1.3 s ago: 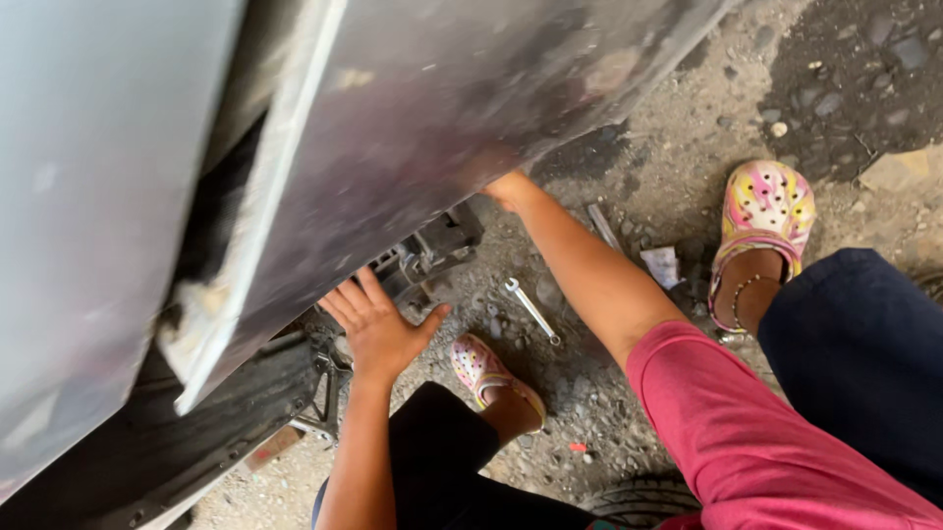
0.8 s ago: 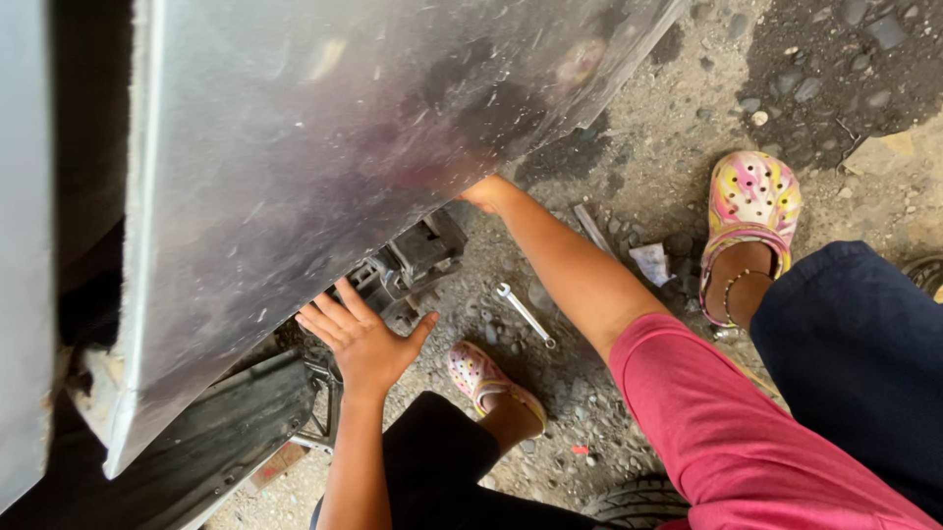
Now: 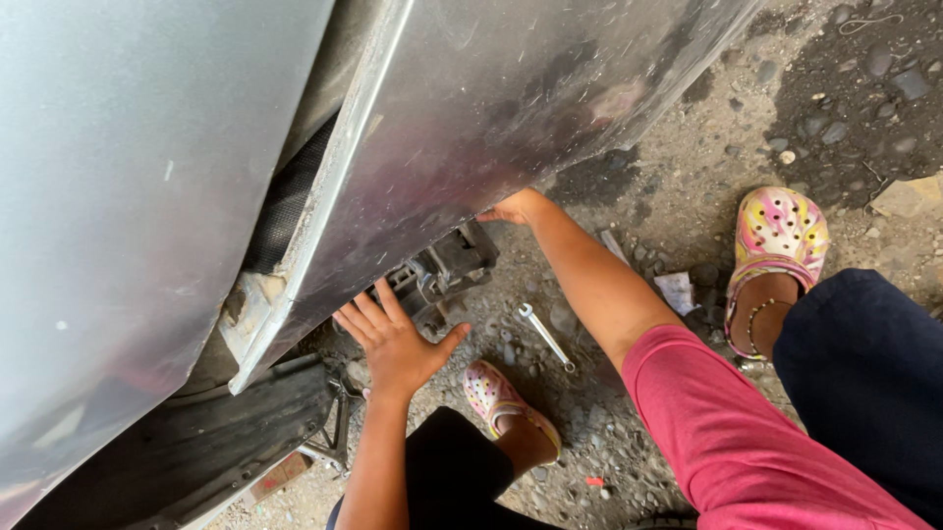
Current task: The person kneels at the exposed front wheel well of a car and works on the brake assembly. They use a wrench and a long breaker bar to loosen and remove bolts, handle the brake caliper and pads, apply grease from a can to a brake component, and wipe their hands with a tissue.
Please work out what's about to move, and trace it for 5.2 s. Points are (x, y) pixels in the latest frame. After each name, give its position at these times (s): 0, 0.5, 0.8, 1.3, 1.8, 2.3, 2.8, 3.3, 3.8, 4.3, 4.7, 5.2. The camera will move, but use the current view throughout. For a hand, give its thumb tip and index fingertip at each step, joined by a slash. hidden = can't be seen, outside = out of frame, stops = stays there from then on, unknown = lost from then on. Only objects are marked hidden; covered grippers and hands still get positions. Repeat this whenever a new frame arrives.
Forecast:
left hand: (467, 329)/(372, 282) (457, 325)/(376, 266) (431, 322)/(375, 267) (409, 342)/(358, 291) (397, 328)/(351, 288) (465, 322)/(423, 259) (467, 323)/(425, 257) stops
right hand: (457, 188)/(449, 182) (450, 188)/(449, 182) (444, 188)/(444, 179) (445, 190)/(458, 197) (449, 188)/(451, 191) (445, 197)/(449, 197) (443, 202)/(443, 195) (446, 193)/(436, 196) (447, 189)/(444, 198) (445, 190)/(442, 201) (452, 190)/(447, 204) (451, 195)/(449, 194)

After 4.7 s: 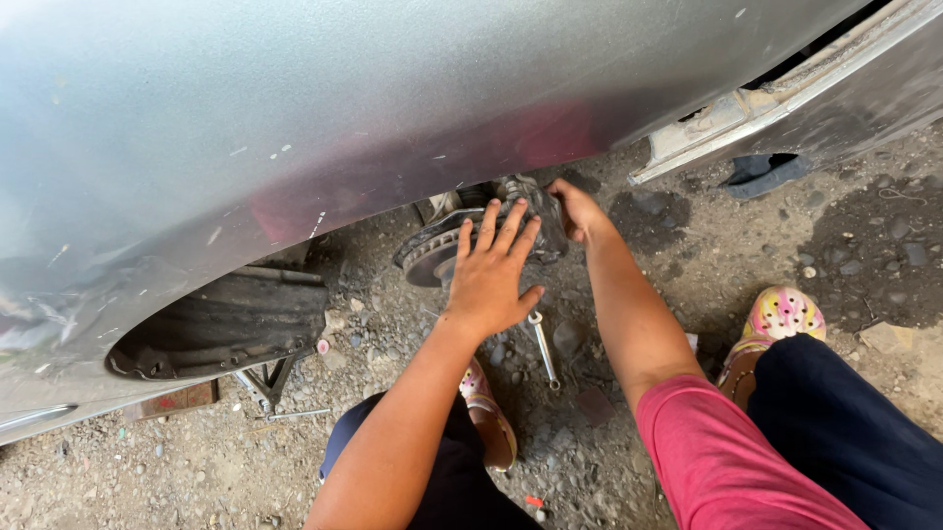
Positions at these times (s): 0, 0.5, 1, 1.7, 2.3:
left hand: (539, 289)/(535, 217) (538, 289)/(535, 220) (537, 287)/(536, 220) (545, 255)/(538, 191) (548, 256)/(543, 197)
right hand: (543, 180)/(531, 191) (540, 184)/(538, 183) (540, 183)/(530, 178) (541, 180)/(534, 181) (559, 165)/(531, 168)

